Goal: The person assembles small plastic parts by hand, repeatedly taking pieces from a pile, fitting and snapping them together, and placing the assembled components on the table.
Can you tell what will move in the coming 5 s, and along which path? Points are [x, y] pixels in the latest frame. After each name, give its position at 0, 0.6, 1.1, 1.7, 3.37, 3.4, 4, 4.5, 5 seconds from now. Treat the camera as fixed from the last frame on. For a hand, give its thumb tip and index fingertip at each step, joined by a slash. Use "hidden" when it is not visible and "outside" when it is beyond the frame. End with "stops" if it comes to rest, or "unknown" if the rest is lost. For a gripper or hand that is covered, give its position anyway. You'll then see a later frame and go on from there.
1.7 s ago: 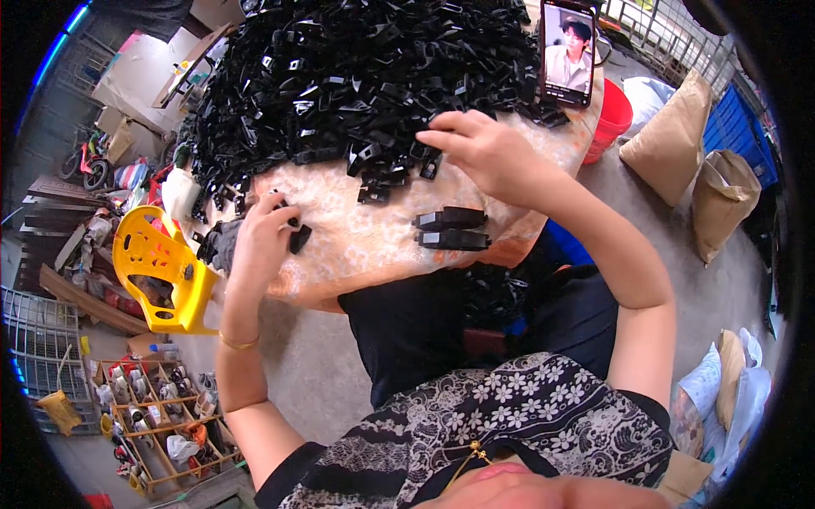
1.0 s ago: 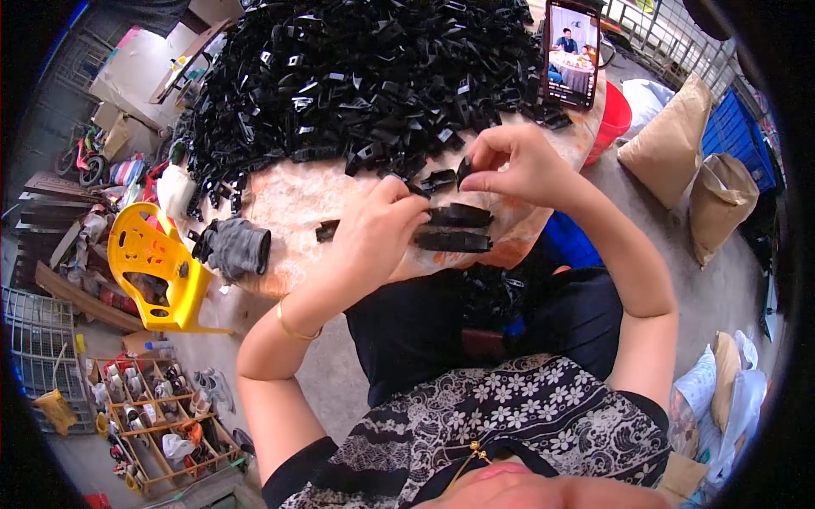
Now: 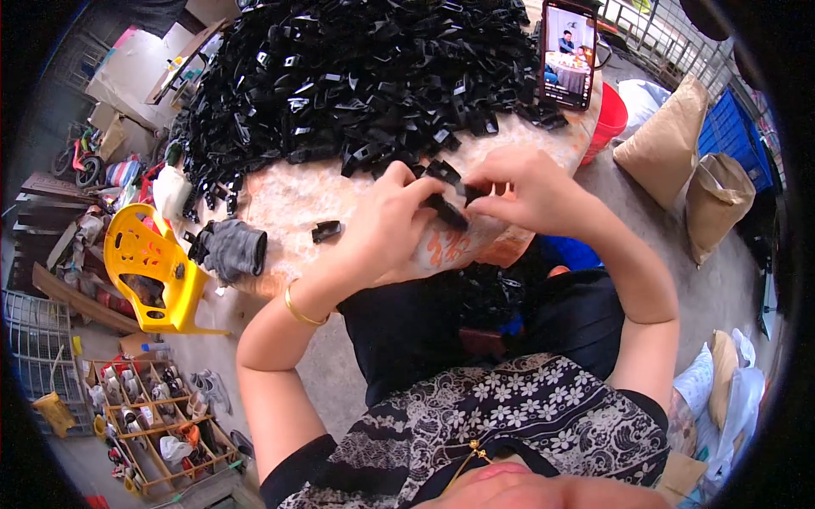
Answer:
small black plastic cap: [474, 193] [467, 220] hidden hidden hidden hidden hidden hidden hidden
long black plastic part: hidden hidden [314, 157] [423, 221] [445, 236] [445, 236] [445, 236] [445, 236] hidden
small black plastic cap: hidden [443, 173] [451, 170] [458, 209] hidden hidden hidden hidden hidden
long black plastic part: hidden hidden hidden hidden [353, 210] [359, 208] [418, 207] [432, 234] [440, 234]
small black plastic cap: hidden hidden hidden hidden [471, 187] [470, 186] [445, 195] hidden hidden
left hand: [428, 211]/[437, 190] [430, 238]/[429, 211] [308, 166]/[303, 150] [413, 232]/[407, 213] [350, 199]/[342, 182] [352, 205]/[350, 187] [414, 214]/[404, 197] [395, 198]/[383, 190] [289, 143]/[273, 119]
right hand: [482, 213]/[473, 195] [469, 230]/[466, 213] [453, 180]/[450, 159] [455, 217]/[446, 199] [476, 197]/[473, 176] [477, 198]/[472, 176] [458, 204]/[451, 187] [460, 226]/[454, 209] [449, 175]/[442, 158]

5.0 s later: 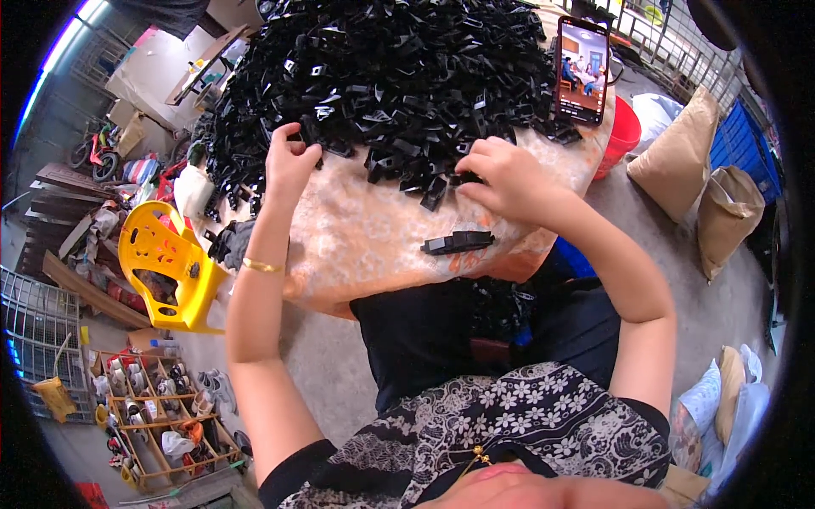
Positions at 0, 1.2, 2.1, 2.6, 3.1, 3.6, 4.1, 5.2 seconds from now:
long black plastic part: [309, 132] [445, 218] [449, 239] [449, 239] [449, 239] [449, 239] hidden hidden
long black plastic part: hidden hidden [332, 160] [444, 215] [444, 209] [445, 213] [460, 232] [460, 232]
small black plastic cap: hidden hidden [457, 196] [485, 190] [470, 199] hidden hidden hidden
long black plastic part: hidden hidden hidden hidden hidden hidden [382, 126] [388, 229]
left hand: [313, 149]/[298, 126] [432, 229]/[428, 216] [346, 159]/[328, 148] [426, 223]/[429, 198] [425, 223]/[421, 212] [432, 226]/[432, 214] [372, 131]/[383, 114] [382, 228]/[380, 211]
right hand: [467, 187]/[461, 169] [461, 226]/[463, 212] [475, 201]/[467, 188] [496, 198]/[483, 175] [487, 203]/[470, 188] [470, 221]/[460, 207] [481, 163]/[473, 143] [495, 178]/[468, 169]

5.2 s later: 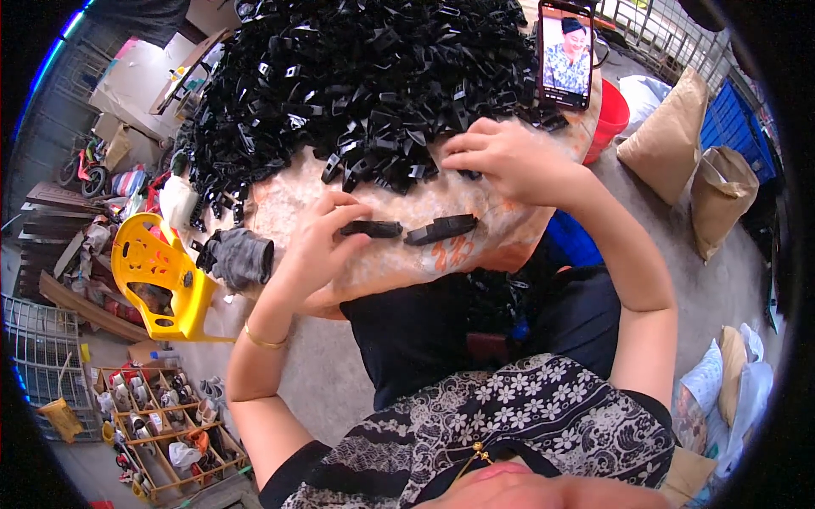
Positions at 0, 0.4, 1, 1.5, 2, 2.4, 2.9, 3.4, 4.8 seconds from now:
long black plastic part: [372, 229] [430, 208] [430, 206] [437, 216] [437, 216] [437, 216] [437, 216] hidden hidden
small black plastic cap: hidden [463, 158] [460, 190] hidden hidden hidden hidden hidden hidden
long black plastic part: hidden hidden hidden hidden [366, 150] [365, 229] [425, 202] [432, 209] hidden
small black plastic cap: hidden hidden hidden hidden hidden [449, 206] [466, 210] [471, 179] hidden
left hand: [366, 228]/[363, 211] [415, 222]/[415, 202] [422, 218]/[413, 205] [414, 195]/[404, 179] [352, 163]/[356, 145] [358, 231]/[361, 217] [420, 212]/[419, 185] [421, 225]/[411, 206] [425, 224]/[438, 193]
right hand: [479, 170]/[451, 162] [465, 173]/[446, 152] [469, 202]/[453, 177] [457, 192]/[449, 167] [448, 197]/[437, 174] [451, 212]/[446, 196] [479, 218]/[460, 201] [482, 194]/[474, 177] [482, 166]/[461, 141]

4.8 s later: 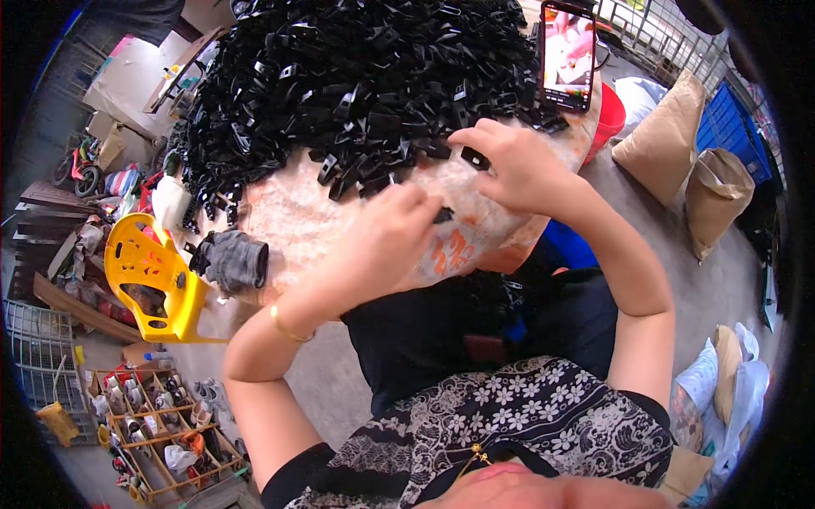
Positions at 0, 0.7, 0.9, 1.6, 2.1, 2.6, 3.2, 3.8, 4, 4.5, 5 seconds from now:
small black plastic cap: [475, 159] [457, 214] [452, 218] hidden hidden hidden hidden hidden hidden hidden hidden
long black plastic part: hidden hidden hidden hidden [287, 130] [471, 228] [431, 220] [475, 243] hidden hidden hidden
small black plastic cap: hidden hidden hidden [431, 151] [467, 166] [477, 185] [461, 215] hidden hidden hidden hidden
long black plastic part: hidden hidden hidden hidden hidden hidden hidden hidden hidden [373, 167] [451, 206]
small black plastic cap: hidden hidden hidden hidden hidden hidden hidden hidden hidden [479, 162] [484, 182]
left hand: [425, 227]/[438, 195] [412, 234]/[405, 219] [422, 236]/[414, 222] [294, 145]/[301, 132] [298, 129]/[295, 117] [456, 252]/[463, 220] [417, 229]/[412, 216] [345, 157]/[346, 150] [308, 153]/[300, 141] [348, 180]/[348, 165] [428, 213]/[434, 206]
right hand: [482, 168]/[462, 142] [468, 226]/[457, 208] [455, 229]/[449, 212] [434, 163]/[431, 142] [472, 175]/[464, 158] [488, 198]/[477, 173] [475, 228]/[464, 208] [486, 206]/[482, 190] [479, 143]/[486, 126] [491, 156]/[476, 146] [495, 193]/[493, 174]

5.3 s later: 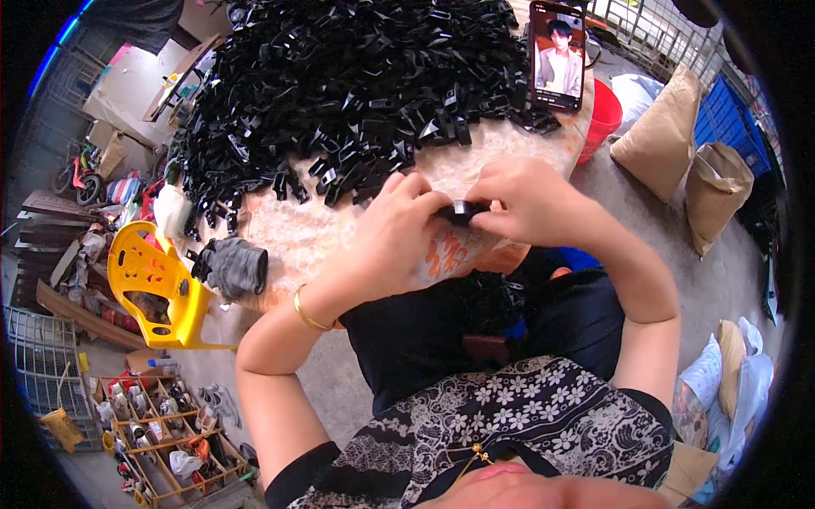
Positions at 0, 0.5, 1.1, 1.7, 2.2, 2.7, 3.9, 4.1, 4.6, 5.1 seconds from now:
long black plastic part: [448, 213] [439, 219] [459, 245] [459, 245] hidden hidden hidden hidden hidden hidden
long black plastic part: hidden hidden [325, 110] [385, 153] [449, 205] [457, 233] [472, 231] stops
small black plastic cap: hidden hidden [465, 132] [471, 231] [482, 204] hidden hidden hidden hidden hidden
long black plastic part: hidden hidden hidden hidden hidden hidden [458, 190] [447, 207] [460, 197] [460, 196]
small black plastic cap: hidden hidden hidden hidden hidden hidden [493, 163] [500, 164] [488, 187] [482, 187]
left hand: [431, 220]/[445, 201] [438, 233]/[435, 215] [324, 116]/[318, 101] [438, 196]/[439, 180] [447, 213]/[447, 195] [445, 206]/[441, 193] [444, 200]/[442, 176] [459, 213]/[447, 194] [441, 212]/[432, 197] [446, 211]/[438, 198]
right hand: [486, 219]/[479, 203] [470, 225]/[472, 211] [465, 145]/[461, 119] [483, 233]/[465, 216] [496, 211]/[488, 192] [482, 215]/[477, 199] [500, 178]/[490, 154] [512, 176]/[503, 151] [499, 197]/[486, 177] [492, 196]/[482, 175]

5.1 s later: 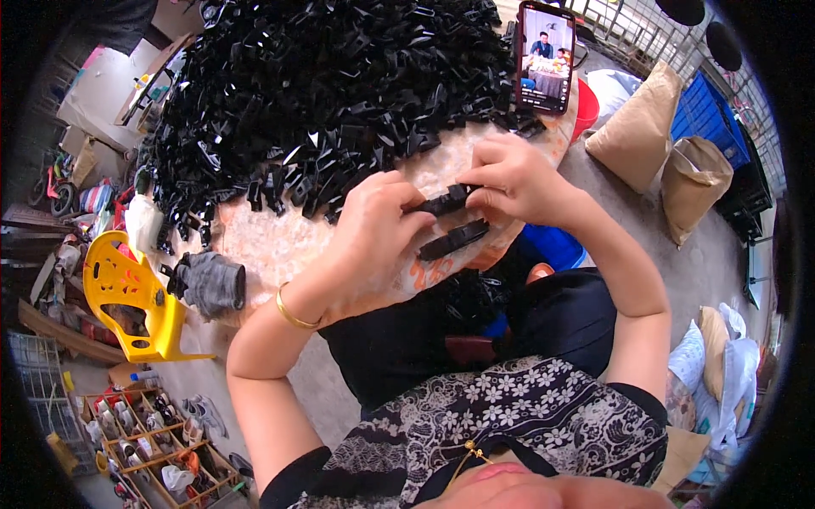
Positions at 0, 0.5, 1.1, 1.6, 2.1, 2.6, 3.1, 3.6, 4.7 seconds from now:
long black plastic part: [441, 202] [455, 229] [455, 229] hidden hidden hidden hidden hidden hidden
long black plastic part: hidden hidden [313, 124] [443, 212] [434, 217] [438, 215] [450, 226] [461, 232] [461, 232]
small black plastic cap: hidden hidden [456, 147] [457, 147] [478, 194] [476, 206] hidden hidden hidden
long black plastic part: hidden hidden hidden hidden hidden hidden hidden [238, 98] [424, 210]
small black plastic cap: hidden hidden hidden hidden [481, 157] [481, 157] [481, 157] [452, 188] [453, 200]
left hand: [426, 217]/[418, 204] [286, 144]/[289, 130] [316, 127]/[314, 115] [431, 217]/[430, 181] [423, 208]/[429, 187] [428, 225]/[418, 208] [441, 229]/[430, 215] [252, 120]/[246, 113] [417, 226]/[404, 210]
right hand: [473, 201]/[462, 180] [456, 188]/[447, 162] [460, 160]/[454, 142] [465, 161]/[456, 140] [485, 211]/[477, 186] [489, 217]/[489, 200] [465, 216]/[468, 193] [459, 187]/[443, 157] [463, 209]/[458, 191]

